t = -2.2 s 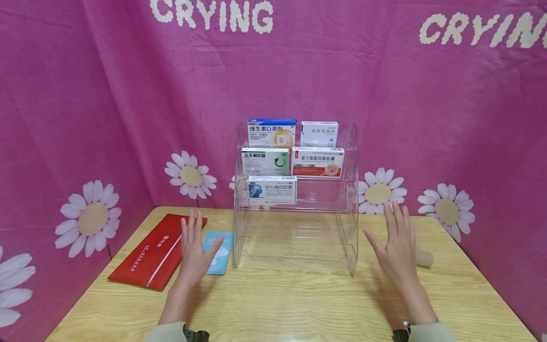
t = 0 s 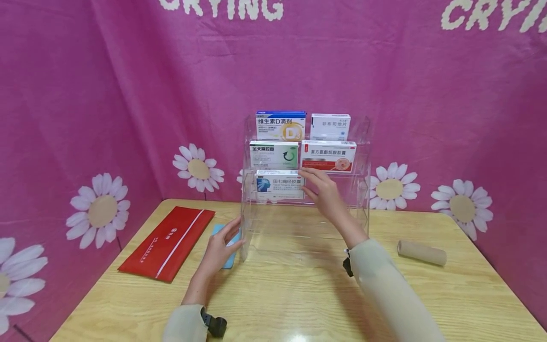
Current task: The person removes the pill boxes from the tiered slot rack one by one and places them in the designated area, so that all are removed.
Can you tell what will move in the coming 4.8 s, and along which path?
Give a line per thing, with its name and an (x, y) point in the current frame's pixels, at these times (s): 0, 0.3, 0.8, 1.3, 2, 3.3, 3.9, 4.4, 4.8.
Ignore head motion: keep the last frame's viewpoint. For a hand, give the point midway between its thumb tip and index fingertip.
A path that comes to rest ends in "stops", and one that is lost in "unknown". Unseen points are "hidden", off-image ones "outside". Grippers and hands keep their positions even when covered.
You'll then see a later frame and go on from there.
white pill box with blue head graphic: (280, 184) (280, 184) (281, 185) (279, 186) (284, 176) (283, 226) (275, 263) (272, 280) (271, 283)
right hand: (301, 179) (301, 178) (301, 179) (301, 181) (307, 174) (311, 224) (300, 255) (295, 269) (295, 271)

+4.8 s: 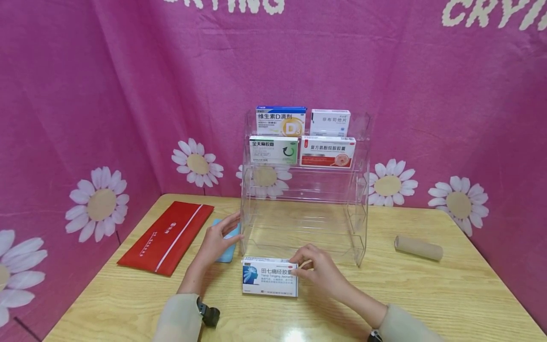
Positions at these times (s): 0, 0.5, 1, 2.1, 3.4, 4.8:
right hand: (294, 265) (291, 260) (290, 260) (289, 263) (304, 218) (347, 144)

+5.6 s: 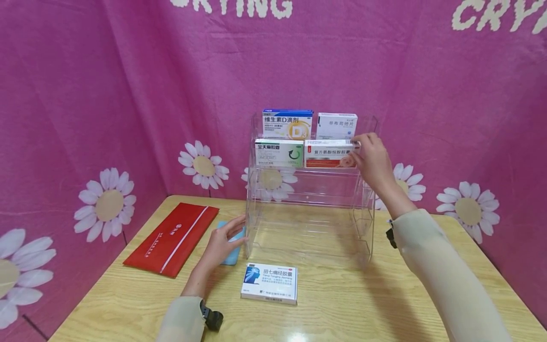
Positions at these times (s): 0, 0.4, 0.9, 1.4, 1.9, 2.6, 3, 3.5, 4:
red and white pill box: (332, 154) (330, 150) (332, 141) (337, 160) (342, 198) (342, 262) (339, 282) (339, 288) (337, 290)
right hand: (352, 146) (352, 142) (355, 136) (363, 159) (368, 197) (365, 253) (361, 270) (360, 275) (357, 275)

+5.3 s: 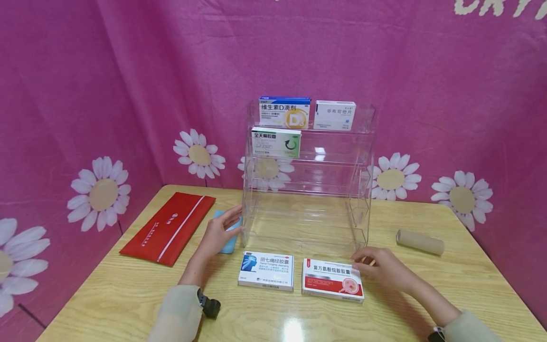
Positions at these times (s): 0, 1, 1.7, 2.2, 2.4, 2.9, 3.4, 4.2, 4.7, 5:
green and white pill box: (276, 143) (276, 143) (276, 143) (276, 143) (276, 143) (279, 144) (284, 138) (289, 164) (281, 226) (271, 267)
right hand: (351, 259) (342, 190) (310, 149) (299, 139) (297, 139) (300, 139) (306, 136) (318, 169) (313, 231) (304, 267)

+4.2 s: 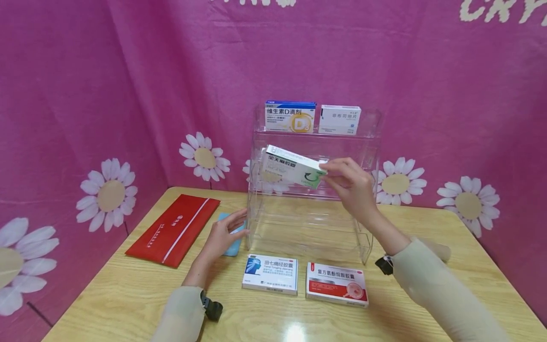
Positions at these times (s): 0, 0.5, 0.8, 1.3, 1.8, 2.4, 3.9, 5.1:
green and white pill box: (294, 167) (286, 228) (276, 269) (268, 311) (266, 314) (262, 316) stops
right hand: (323, 173) (318, 234) (308, 270) (296, 303) (295, 303) (289, 302) (292, 295) (350, 126)

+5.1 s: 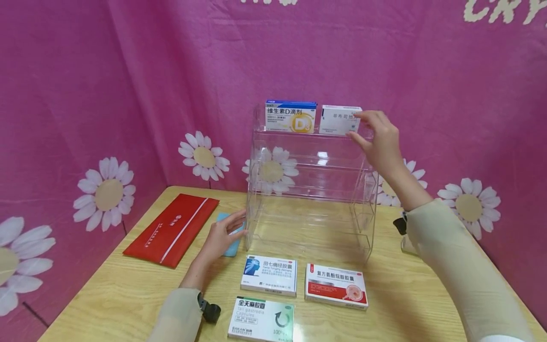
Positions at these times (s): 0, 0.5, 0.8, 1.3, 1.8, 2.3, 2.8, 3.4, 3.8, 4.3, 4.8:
small white pill box: (340, 121) (340, 121) (340, 121) (340, 118) (347, 112) (349, 159) (348, 231) (344, 298) (342, 332) stops
right hand: (351, 126) (354, 118) (352, 118) (353, 115) (362, 114) (370, 160) (368, 230) (362, 295) (360, 320) (356, 319) (350, 317)

